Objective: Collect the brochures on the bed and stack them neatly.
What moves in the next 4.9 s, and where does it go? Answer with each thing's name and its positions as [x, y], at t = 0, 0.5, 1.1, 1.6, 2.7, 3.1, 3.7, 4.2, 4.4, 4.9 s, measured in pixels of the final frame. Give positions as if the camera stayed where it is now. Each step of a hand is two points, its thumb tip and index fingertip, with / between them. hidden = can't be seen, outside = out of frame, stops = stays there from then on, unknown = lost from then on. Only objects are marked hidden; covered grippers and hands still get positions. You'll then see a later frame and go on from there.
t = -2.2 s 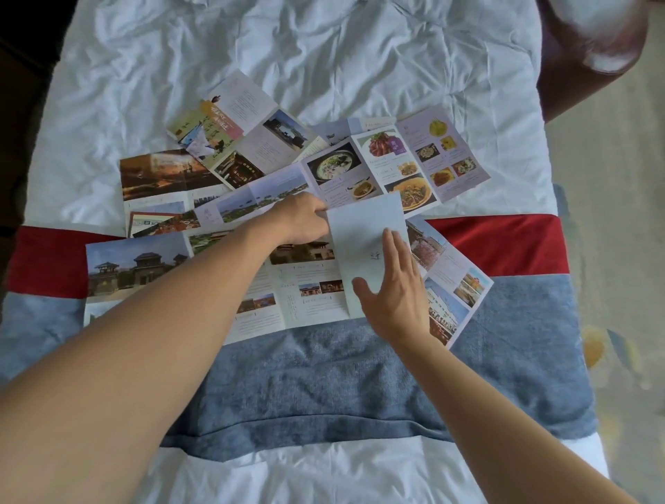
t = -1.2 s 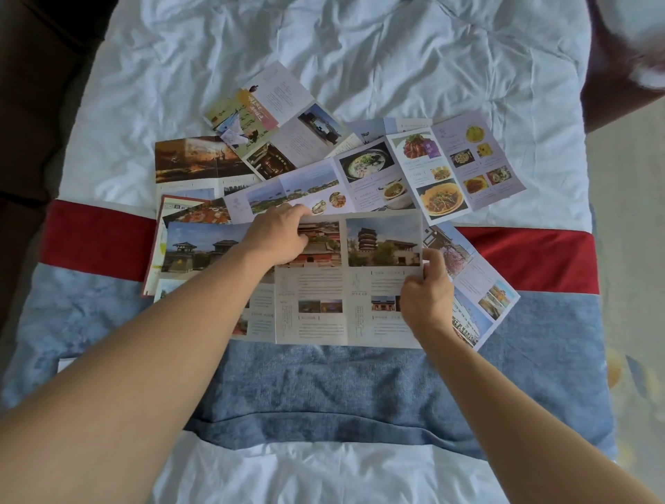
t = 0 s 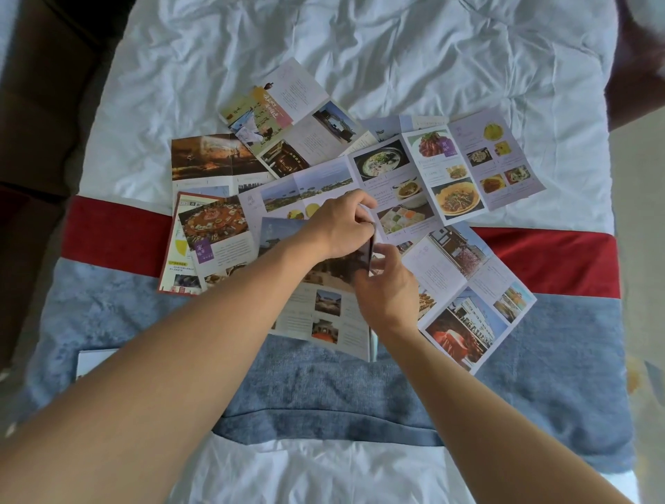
pale green brochure with horse statue cover: [327, 294] [363, 287] [370, 291] [346, 281] [201, 346] [139, 391] [97, 417] [109, 411] [116, 407] [111, 410]
left hand: [367, 225]/[375, 208] [311, 243]/[308, 216] [348, 240]/[350, 226] [328, 263]/[317, 225] [173, 349]/[179, 311] [110, 398]/[111, 361] [79, 427]/[75, 392] [102, 428]/[83, 385] [110, 424]/[91, 382] [116, 396]/[107, 378]
right hand: [362, 267]/[373, 249] [425, 284]/[419, 257] [401, 274]/[391, 254] [392, 260]/[380, 251] [229, 369]/[225, 338] [157, 408]/[152, 376] [120, 430]/[113, 403] [128, 428]/[121, 390] [137, 424]/[129, 389] [141, 407]/[136, 367]

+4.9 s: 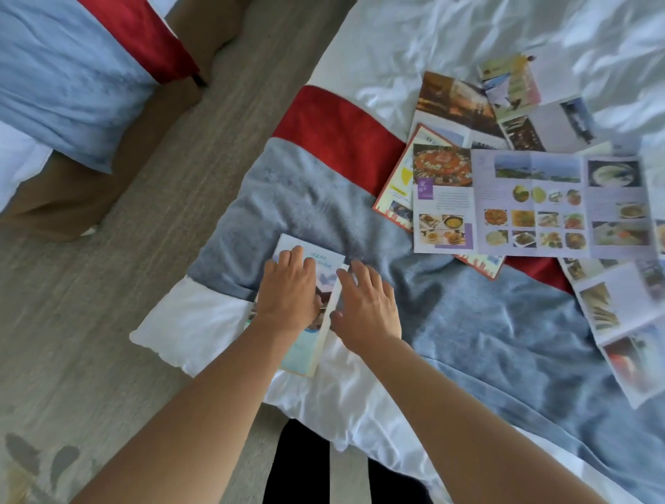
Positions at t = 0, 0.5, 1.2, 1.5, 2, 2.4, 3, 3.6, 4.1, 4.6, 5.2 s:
lilac food brochure with crab cover: [577, 206] [577, 206] [566, 210] [568, 212] [590, 211] [587, 215] [559, 212] [588, 221] [584, 217] [549, 218] [528, 243]
left hand: [321, 290]/[314, 270] [437, 263]/[419, 245] [450, 227]/[425, 211] [440, 208]/[417, 196] [519, 178]/[515, 199] [498, 195]/[483, 190] [523, 175]/[527, 177] [580, 197]/[579, 194] [588, 206]/[590, 197] [597, 205]/[596, 191] [524, 261]/[505, 208]
right hand: [342, 310]/[346, 271] [481, 289]/[497, 254] [510, 262]/[521, 229] [501, 261]/[508, 232] [527, 252]/[534, 225] [554, 251]/[573, 222] [615, 217]/[604, 215] outside/[648, 232] [625, 228]/[645, 224] [626, 217]/[643, 203] [559, 277]/[585, 255]

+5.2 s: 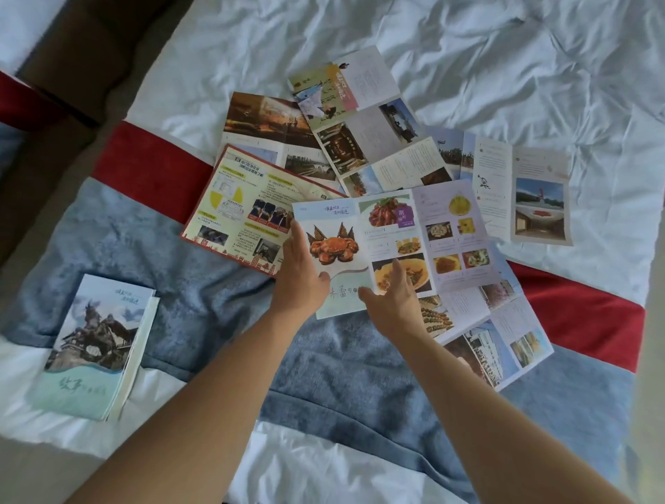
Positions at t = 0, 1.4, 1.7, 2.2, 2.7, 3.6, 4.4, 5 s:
lilac food brochure with crab cover: [384, 247] [440, 236] [438, 253] [430, 255] [313, 254] [102, 340] [93, 339] [93, 339]
left hand: [327, 273]/[296, 223] [408, 243]/[412, 222] [427, 265]/[414, 238] [411, 260]/[407, 242] [285, 265]/[284, 245] [63, 359]/[64, 328] [77, 381]/[81, 335] [103, 380]/[96, 327]
right hand: [362, 287]/[398, 258] [495, 244]/[472, 262] [454, 265]/[473, 255] [441, 282]/[454, 244] [319, 292]/[320, 248] [95, 383]/[92, 331] [90, 390]/[96, 338] [98, 385]/[108, 331]

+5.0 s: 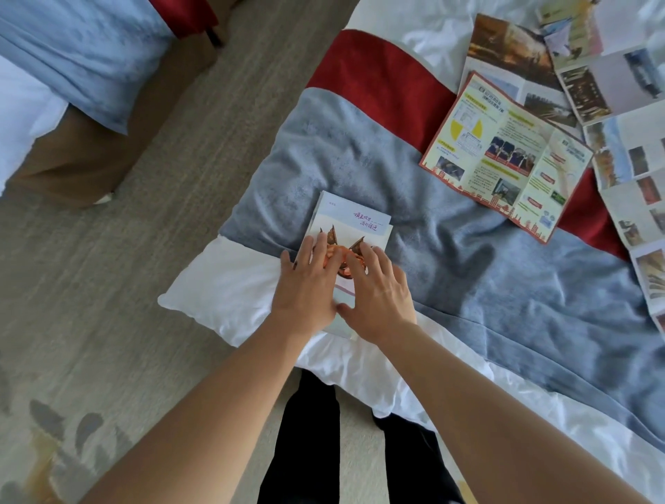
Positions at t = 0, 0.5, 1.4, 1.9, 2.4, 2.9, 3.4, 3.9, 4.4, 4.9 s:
red fire-safety leaflet with yellow inside: [507, 157] [507, 157] [517, 159] [542, 166] [559, 166] [549, 187] [448, 202] [352, 223] [346, 262] [341, 236]
left hand: [339, 300]/[338, 245] [382, 260]/[374, 235] [470, 156]/[454, 134] [537, 180]/[516, 167] [531, 191]/[523, 162] [531, 193]/[509, 157] [418, 206]/[413, 176] [323, 225]/[324, 197] [325, 275]/[327, 242] [341, 287]/[346, 242]
right hand: [337, 304]/[350, 251] [401, 276]/[411, 235] [524, 218]/[546, 196] [551, 202]/[557, 197] [561, 191]/[580, 171] [570, 224]/[602, 170] [449, 240]/[456, 191] [355, 261]/[359, 211] [350, 289]/[365, 247] [344, 292]/[357, 245]

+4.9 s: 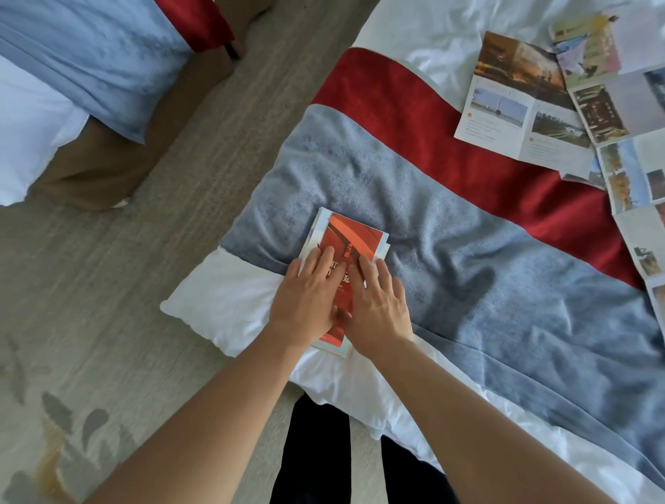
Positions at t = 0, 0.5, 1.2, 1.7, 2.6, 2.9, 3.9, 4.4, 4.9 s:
beige brochure with red monument cover: [531, 104] [531, 104] [531, 104] [531, 104] [566, 95] [578, 98] [521, 175] [545, 182] [520, 190]
left hand: [335, 304]/[342, 259] [336, 303]/[342, 261] [462, 201]/[450, 184] [500, 136]/[449, 131] [516, 95]/[541, 107] [541, 111]/[566, 120] [481, 191]/[483, 190] [516, 197]/[531, 190] [501, 199]/[478, 181]
right hand: [338, 309]/[353, 262] [336, 304]/[355, 243] [500, 243]/[524, 202] [537, 217]/[563, 182] [521, 192]/[545, 168] [517, 187]/[554, 161] [512, 260]/[542, 232] [549, 263]/[589, 233] [570, 265]/[608, 235]

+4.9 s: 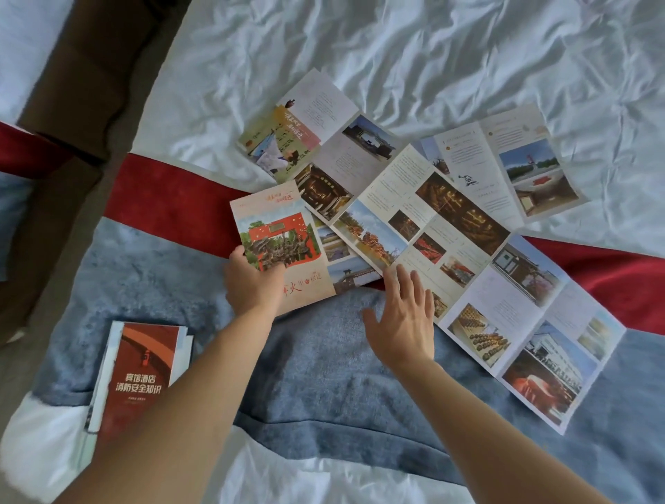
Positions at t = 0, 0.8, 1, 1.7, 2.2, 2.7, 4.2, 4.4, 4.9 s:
beige brochure with red monument cover: [296, 245] [362, 193] stops
long brochure with wine jar cover: [431, 237] [438, 234] [455, 236] [478, 255] [482, 270] [492, 269] [534, 299] [549, 300] [534, 312]
left hand: [278, 262]/[257, 248] [349, 194]/[351, 199] [376, 208]/[376, 218] [405, 269]/[393, 276] [366, 242]/[346, 219] [376, 242]/[371, 234] [485, 282]/[501, 276] [512, 300]/[529, 292] [487, 290]/[490, 282]
right hand: [366, 303]/[392, 263] [380, 289]/[410, 255] [391, 283]/[428, 254] [426, 257]/[417, 273] [452, 297]/[437, 304] [463, 308]/[451, 317] [579, 343]/[603, 346] [612, 379]/[649, 392] [614, 402]/[662, 421]

